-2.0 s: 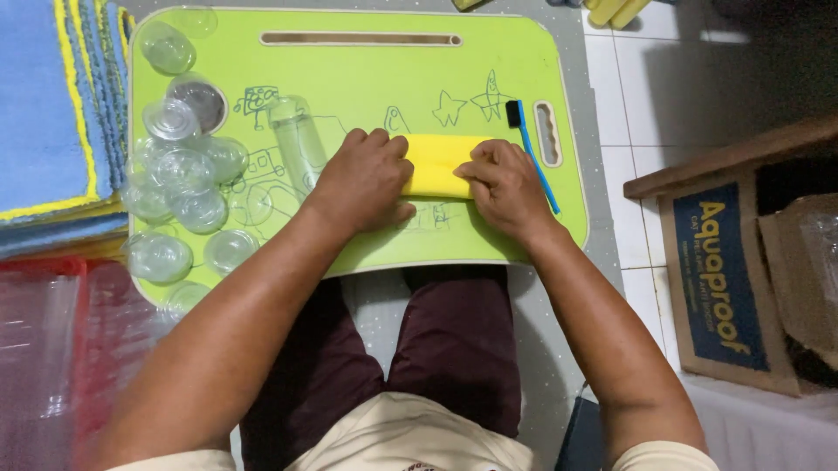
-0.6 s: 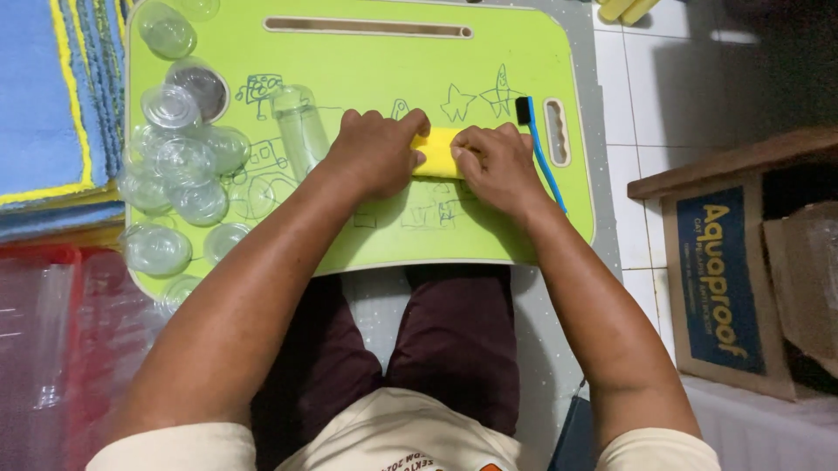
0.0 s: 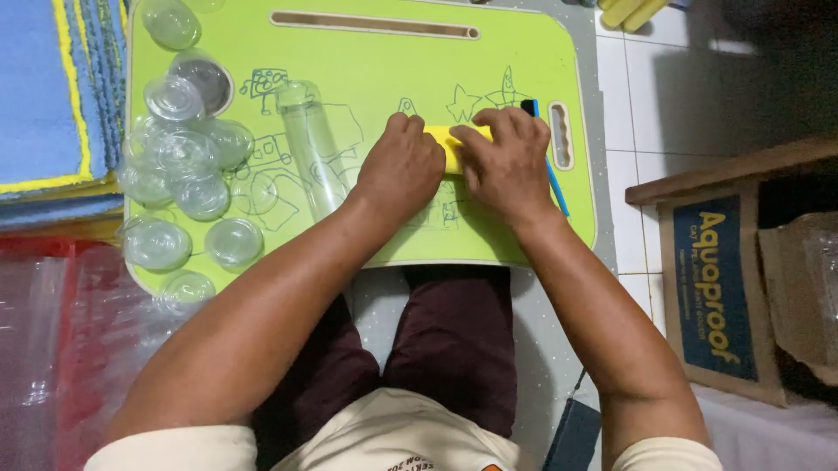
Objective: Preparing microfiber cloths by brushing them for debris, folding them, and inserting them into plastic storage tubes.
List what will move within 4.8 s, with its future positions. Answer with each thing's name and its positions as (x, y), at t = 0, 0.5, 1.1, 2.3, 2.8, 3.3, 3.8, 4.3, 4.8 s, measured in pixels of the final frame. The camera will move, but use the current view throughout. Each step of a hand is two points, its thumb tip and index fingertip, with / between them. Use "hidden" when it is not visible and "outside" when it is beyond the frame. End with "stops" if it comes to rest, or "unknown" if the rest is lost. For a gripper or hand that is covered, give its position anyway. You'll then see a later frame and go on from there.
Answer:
yellow microfiber cloth: (448, 147) (439, 139) (438, 140) (413, 255) (409, 247) (417, 238) (402, 236) (391, 237) (400, 236)
clear plastic tube: (313, 147) (313, 147) (313, 147) (312, 153) (354, 145) (319, 127) (307, 127) (302, 130) (319, 141)
left hand: (424, 159)/(417, 165) (429, 155)/(423, 139) (433, 137)/(418, 137) (360, 175)/(297, 113) (387, 166)/(315, 123) (375, 156)/(302, 119) (357, 145)/(304, 123) (340, 141)/(298, 130) (375, 175)/(317, 137)
right hand: (461, 151)/(456, 144) (438, 159)/(443, 142) (430, 140)/(450, 143) (423, 269)/(415, 243) (416, 268)/(412, 237) (418, 247)/(424, 207) (410, 249)/(402, 215) (405, 258)/(390, 220) (396, 248)/(423, 214)

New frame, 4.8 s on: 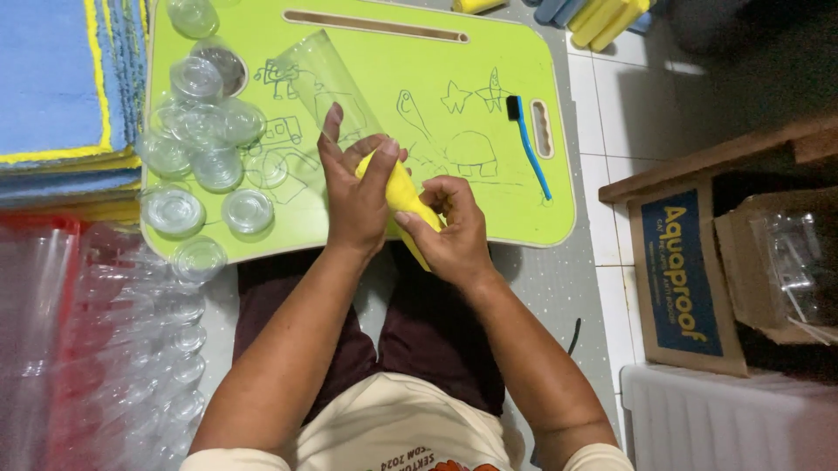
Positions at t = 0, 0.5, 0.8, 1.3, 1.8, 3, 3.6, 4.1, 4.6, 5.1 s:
yellow microfiber cloth: (406, 203) (399, 200) (399, 181) (390, 169) (392, 151) (394, 148) (379, 137) (385, 129) stops
clear plastic tube: (343, 105) (330, 112) (358, 130) (365, 136) (380, 130) (391, 147) (375, 139) (380, 131) stops
clear plastic lid: (198, 259) (198, 259) (198, 259) (198, 259) (198, 259) (198, 259) (198, 259) (217, 252) (208, 248) (203, 248)
stack of clear plastic lids: (198, 262) (198, 262) (198, 262) (198, 262) (198, 262) (198, 262) (198, 262) (222, 252) (217, 247) (214, 246)
left hand: (389, 140)/(332, 112) (375, 143)/(324, 115) (397, 158)/(356, 126) (401, 161)/(376, 143) (416, 162)/(389, 142) (381, 143)/(409, 148) (267, 275)/(203, 264) (250, 261)/(184, 246) (245, 262)/(171, 234) (243, 259)/(165, 235)
right hand: (402, 214)/(427, 183) (407, 238)/(421, 192) (416, 228)/(441, 199) (420, 230)/(443, 208) (421, 219)/(437, 209) (404, 223)/(433, 190) (359, 135)/(372, 81) (343, 197)/(343, 180) (224, 258)/(230, 259) (226, 234)/(219, 231)

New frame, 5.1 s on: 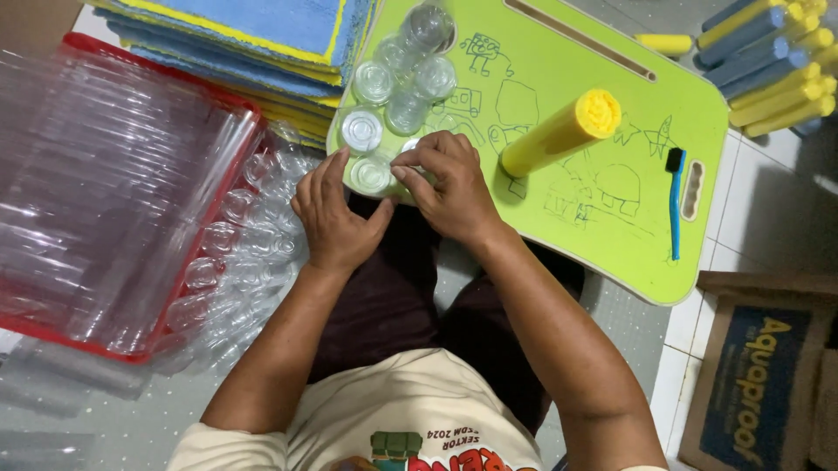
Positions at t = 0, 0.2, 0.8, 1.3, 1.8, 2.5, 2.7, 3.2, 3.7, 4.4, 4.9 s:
yellow microfiber cloth: (560, 135) (560, 135) (560, 135) (560, 135) (560, 135) (560, 131) (561, 131) (569, 129) (563, 136) (568, 140) outside
clear plastic tube: (560, 135) (560, 135) (560, 135) (560, 135) (560, 135) (557, 143) (557, 142) (564, 140) (560, 143) (564, 150) outside
clear plastic lid: (372, 174) (374, 172) (448, 158) (534, 161) (653, 119) (612, 102) (606, 104) (603, 112) (599, 114) (620, 128) outside
left hand: (388, 198)/(346, 151) (389, 187)/(363, 149) (404, 191)/(355, 149) (515, 212)/(505, 142) (611, 136)/(632, 75) (604, 89)/(606, 73) (598, 81)/(602, 86) (599, 80)/(606, 92) (596, 79)/(610, 71) (610, 89)/(609, 95) (705, 203)/(700, 188)
right hand: (398, 170)/(394, 165) (392, 176)/(391, 172) (441, 155)/(437, 146) (564, 180)/(549, 171) (653, 113)/(661, 88) (624, 104)/(628, 86) (625, 103)/(626, 87) (628, 101)/(621, 81) (624, 114)/(618, 84) (598, 148)/(657, 101) outside

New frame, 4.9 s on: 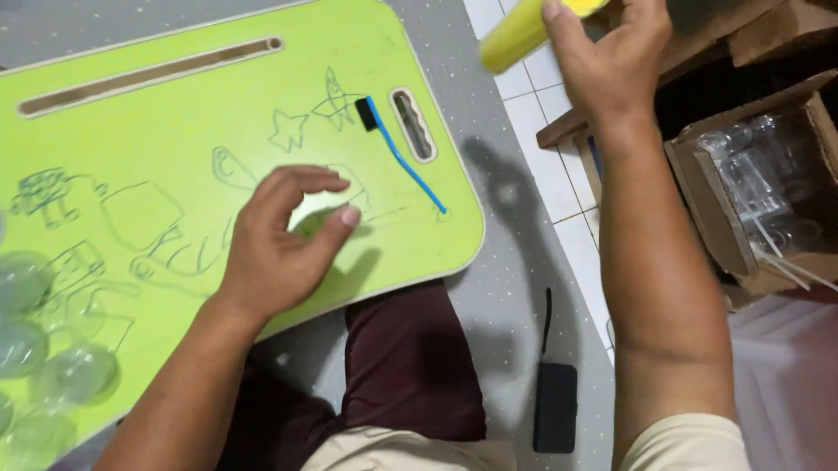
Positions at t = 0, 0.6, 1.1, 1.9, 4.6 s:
yellow microfiber cloth: (526, 29) (536, 73) (527, 72) (517, 68) (517, 68)
clear plastic tube: (526, 29) (536, 72) (527, 72) (517, 68) (517, 68)
clear plastic lid: (581, 4) (557, 49) (551, 48) (544, 41) (544, 41)
left hand: (350, 211)/(342, 190) (354, 249)/(345, 226) (386, 262)/(380, 237) (364, 298)/(354, 278) outside
right hand: (551, 7)/outside (544, 56)/(577, 31) (531, 58)/(569, 38) (529, 16)/outside outside

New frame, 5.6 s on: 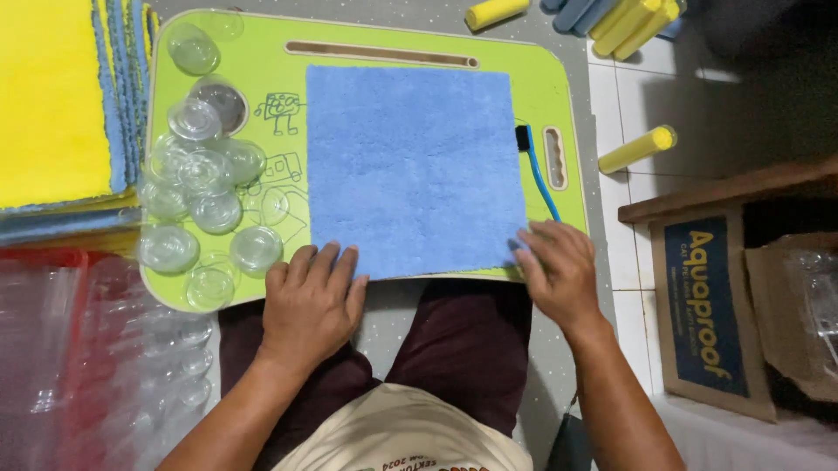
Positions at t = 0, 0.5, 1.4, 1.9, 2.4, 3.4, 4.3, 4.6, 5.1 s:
blue brush with black bristles: (537, 174) (554, 170) (377, 269) (545, 259) (406, 247) (480, 225) (495, 207) (511, 189) (448, 183)
left hand: (362, 277)/(354, 248) (335, 276)/(329, 261) (329, 278)/(320, 274) (332, 279)/(324, 272) (355, 273)/(351, 261) (366, 254)/(355, 242) (371, 239)/(357, 219) (373, 237)/(359, 216) (361, 224)/(346, 192)
right hand: (519, 248)/(518, 234) (560, 189)/(565, 182) (407, 301)/(392, 277) (545, 293)/(542, 261) (435, 284)/(421, 260) (499, 264)/(489, 236) (512, 247)/(502, 219) (520, 229)/(511, 198) (473, 224)/(458, 198)

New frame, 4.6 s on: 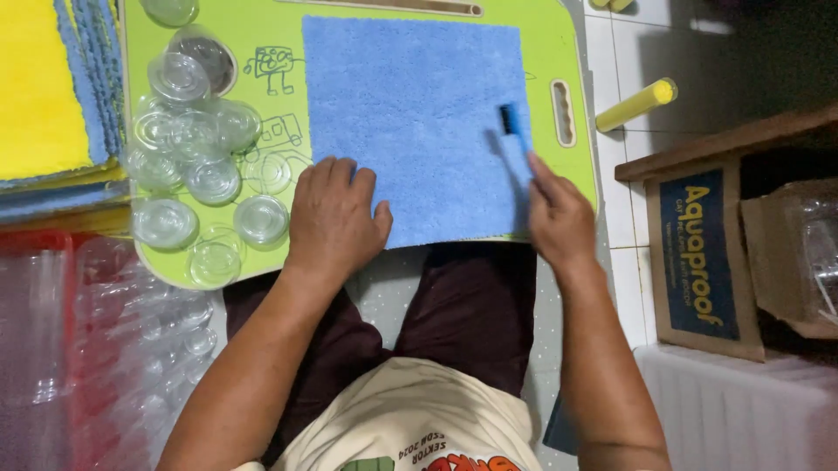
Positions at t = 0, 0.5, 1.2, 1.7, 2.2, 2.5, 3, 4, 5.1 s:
blue brush with black bristles: (524, 147) (458, 143) (357, 123) (560, 127) (408, 106) (551, 124) (353, 76) (369, 51) (553, 162)
left hand: (380, 203)/(365, 182) (368, 190)/(349, 157) (355, 179)/(346, 153) (356, 177)/(345, 152) (352, 149)/(340, 130) (350, 147)/(344, 124) (350, 121)/(336, 96) (351, 85)/(338, 59) (399, 248)/(395, 206)
right hand: (532, 189)/(523, 156) (484, 185)/(467, 158) (398, 162)/(373, 135) (561, 165)/(558, 129) (440, 147)/(420, 121) (562, 158)/(554, 125) (389, 117)/(366, 90) (398, 88)/(379, 56) (556, 190)/(559, 177)

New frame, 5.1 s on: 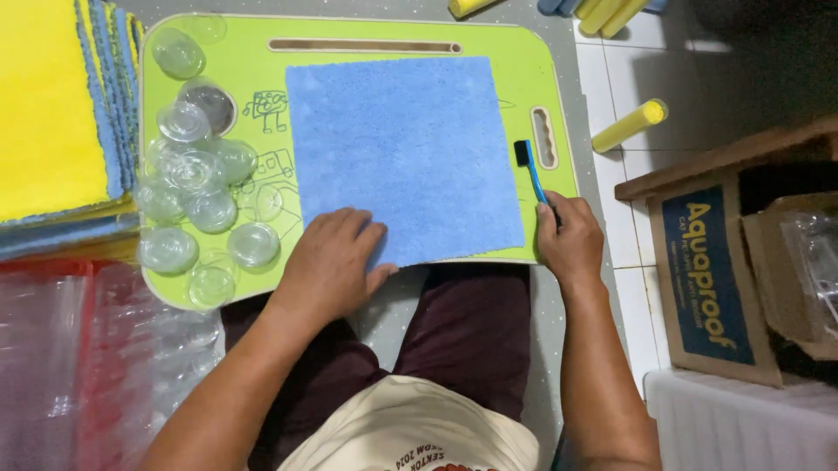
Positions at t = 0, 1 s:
left hand: (385, 266)/(380, 226) (349, 274)/(351, 271)
right hand: (542, 209)/(545, 195) (508, 239)/(503, 237)

